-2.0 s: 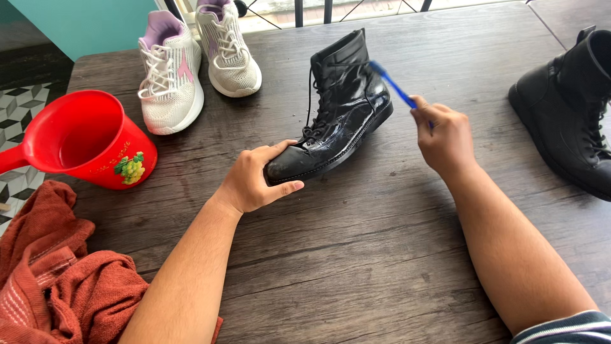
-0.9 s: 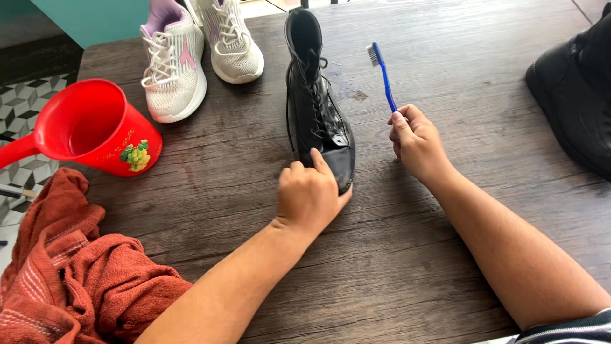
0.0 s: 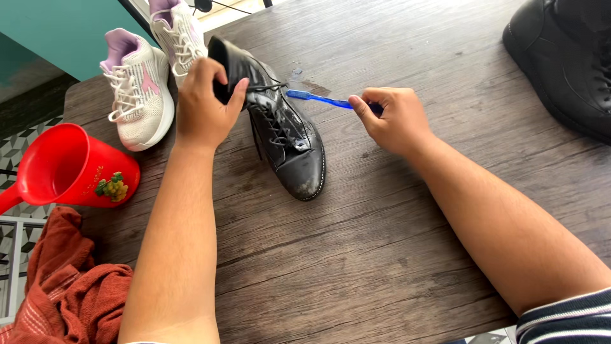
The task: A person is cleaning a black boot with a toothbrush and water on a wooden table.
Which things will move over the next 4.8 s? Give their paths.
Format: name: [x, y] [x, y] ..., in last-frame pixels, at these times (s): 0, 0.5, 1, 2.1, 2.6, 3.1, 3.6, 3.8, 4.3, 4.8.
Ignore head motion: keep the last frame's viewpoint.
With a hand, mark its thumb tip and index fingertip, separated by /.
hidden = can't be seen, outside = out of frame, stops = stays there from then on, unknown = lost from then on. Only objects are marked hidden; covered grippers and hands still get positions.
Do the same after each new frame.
black lace-up boot: [275, 122] [240, 121] [243, 124] [236, 124] [241, 124] [234, 147] [227, 144] [229, 145] [230, 141] [235, 144]
blue toothbrush: [329, 101] [304, 135] [307, 144] [302, 158] [340, 83] [333, 89] [319, 118] [311, 134] [314, 120] [307, 121]
left hand: [247, 81]/[224, 87] [188, 104]/[195, 104] [227, 144]/[217, 99] [235, 147]/[210, 107] [248, 145]/[209, 117] [231, 161]/[211, 147] [226, 151]/[204, 145] [227, 151]/[205, 147] [230, 151]/[212, 152] [232, 151]/[214, 154]
right hand: [350, 97]/[374, 118] [325, 136]/[344, 142] [325, 144]/[359, 156] [323, 160]/[359, 164] [356, 100]/[386, 127] [362, 100]/[361, 120] [345, 132]/[336, 128] [338, 141]/[330, 138] [340, 130]/[333, 130] [330, 128]/[322, 129]

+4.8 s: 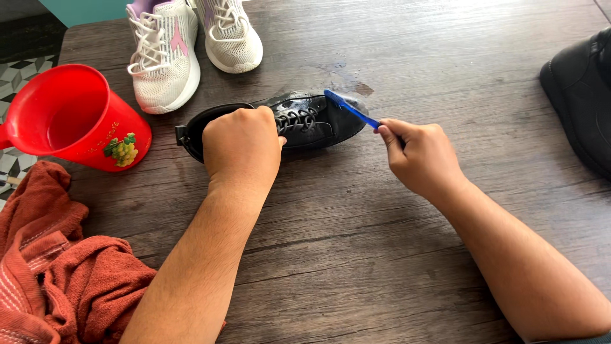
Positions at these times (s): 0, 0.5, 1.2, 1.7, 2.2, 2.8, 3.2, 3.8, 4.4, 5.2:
black lace-up boot: [284, 124] [281, 127] [272, 121] [271, 121] [280, 128] [255, 112] [237, 110] [234, 112] [229, 110] [241, 110]
blue toothbrush: [361, 116] [366, 127] [362, 141] [359, 146] [365, 147] [380, 105] [358, 123] [359, 125] [364, 113] [363, 130]
left hand: [276, 132]/[257, 131] [269, 127]/[255, 111] [273, 122]/[259, 102] [272, 124]/[259, 102] [297, 121]/[253, 35] [317, 173]/[298, 115] [322, 146]/[283, 124] [318, 144]/[279, 122] [316, 144]/[274, 124] [318, 147]/[263, 133]
right hand: [386, 127]/[374, 127] [391, 133]/[385, 140] [391, 136]/[385, 141] [389, 141]/[381, 145] [389, 145]/[388, 153] [408, 116]/[399, 127] [392, 128]/[383, 147] [379, 137]/[389, 152] [389, 123]/[391, 139] [392, 134]/[396, 150]

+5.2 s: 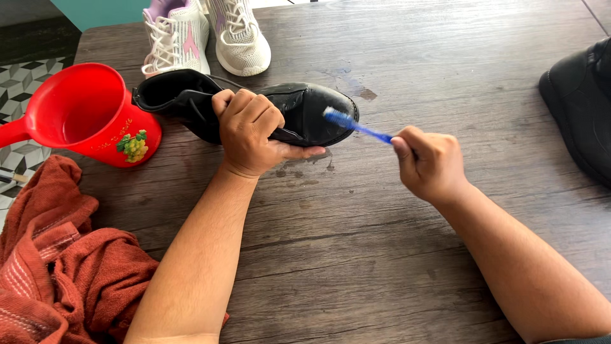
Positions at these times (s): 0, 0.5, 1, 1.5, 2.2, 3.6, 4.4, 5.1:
blue toothbrush: [368, 132] [372, 127] [382, 116] [372, 129] [378, 133] [367, 134] [357, 137] [361, 136]
left hand: [325, 147]/[273, 132] [318, 144]/[267, 131] [320, 145]/[267, 130] [320, 142]/[268, 129] [331, 156]/[284, 143] [330, 160]/[297, 128] [327, 161]/[298, 117] [326, 160]/[297, 116]
right hand: [397, 136]/[400, 152] [397, 138]/[402, 152] [408, 129]/[410, 145] [398, 137]/[405, 152] [412, 126]/[430, 156] [390, 136]/[412, 155] [382, 143]/[404, 159] [386, 137]/[407, 159]

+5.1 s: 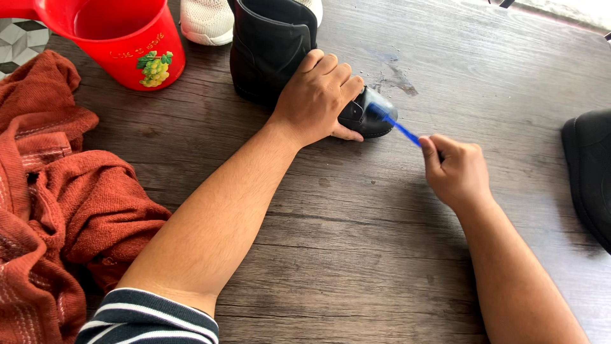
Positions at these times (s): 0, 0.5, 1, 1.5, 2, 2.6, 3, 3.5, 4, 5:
black lace-up boot: [298, 76] [291, 70] [291, 67] [296, 66] [322, 67] [323, 70] [324, 71] [322, 72] [323, 69] [353, 57]
blue toothbrush: [401, 129] [401, 125] [417, 111] [414, 114] [418, 120] [408, 127] [415, 121] stops
left hand: [360, 143]/[350, 88] [359, 132]/[342, 83] [354, 131]/[342, 81] [352, 127]/[345, 91] [367, 134]/[351, 98] [366, 137]/[349, 99] [366, 140]/[349, 100] [366, 141]/[347, 99] [367, 142]/[348, 99] [393, 126]/[342, 92]
right hand: [427, 136]/[441, 164] [426, 133]/[440, 158] [435, 126]/[448, 152] [433, 124]/[442, 152] [440, 126]/[443, 152] [436, 134]/[437, 159] [435, 135]/[442, 158] [432, 136]/[438, 156] [432, 138]/[436, 155] [451, 136]/[451, 158]

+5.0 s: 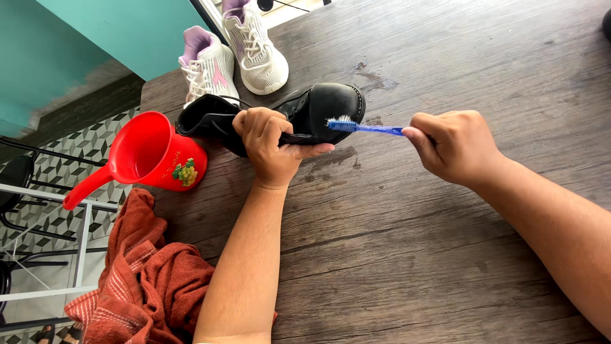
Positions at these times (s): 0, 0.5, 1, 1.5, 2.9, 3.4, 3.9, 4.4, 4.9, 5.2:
black lace-up boot: [270, 119] [283, 125] [275, 137] [283, 129] [270, 150] [267, 158] [257, 136] [275, 130] [279, 136] [287, 139]
blue toothbrush: [372, 129] [432, 64] [428, 76] [372, 77] [156, 141] [144, 140] [320, 38] [376, 94] [378, 95] [378, 109]
left hand: [334, 150]/[285, 141] [359, 149]/[321, 130] [264, 120]/[241, 99] [268, 163]/[214, 126] [264, 166]/[245, 135] [260, 175]/[252, 146] [238, 155]/[250, 155] [262, 143]/[263, 148] [262, 148]/[262, 155] [272, 160]/[267, 159]
right hand: [410, 124]/[429, 140] [455, 73]/[469, 110] [432, 98]/[454, 106] [388, 100]/[395, 109] [169, 135]/[188, 136] [160, 135]/[181, 140] [349, 53]/[340, 59] [402, 105]/[393, 98] [398, 100]/[389, 93] [403, 111]/[395, 105]

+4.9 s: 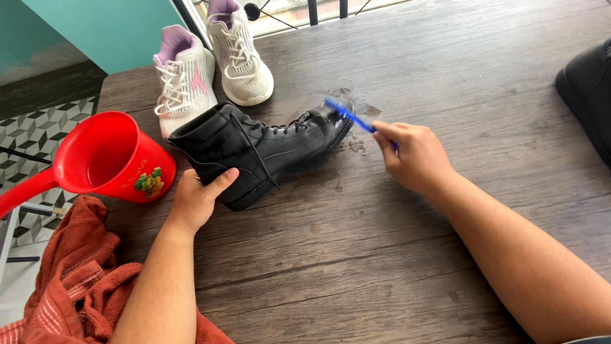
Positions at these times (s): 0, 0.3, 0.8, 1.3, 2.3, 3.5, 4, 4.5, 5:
black lace-up boot: [256, 153] [264, 156] [267, 161] [279, 163] [300, 171] [302, 157] [280, 155] [261, 146] [250, 140]
blue toothbrush: [361, 122] [359, 135] [357, 134] [355, 127] [355, 131] [346, 140] [361, 131] [370, 114] [366, 112]
left hand: [237, 165]/[236, 172] [246, 178]/[241, 177] [250, 185]/[242, 174] [256, 189]/[229, 172] [252, 186]/[262, 178] [262, 191]/[263, 170] [252, 179]/[241, 173] [228, 155]/[232, 160] [216, 144]/[228, 153]
right hand: [380, 129]/[371, 121] [384, 140]/[375, 133] [383, 140]/[376, 135] [379, 137]/[371, 128] [381, 145]/[374, 134] [365, 157]/[362, 144] [381, 145]/[376, 136] [388, 131]/[383, 121] [385, 131]/[379, 120]

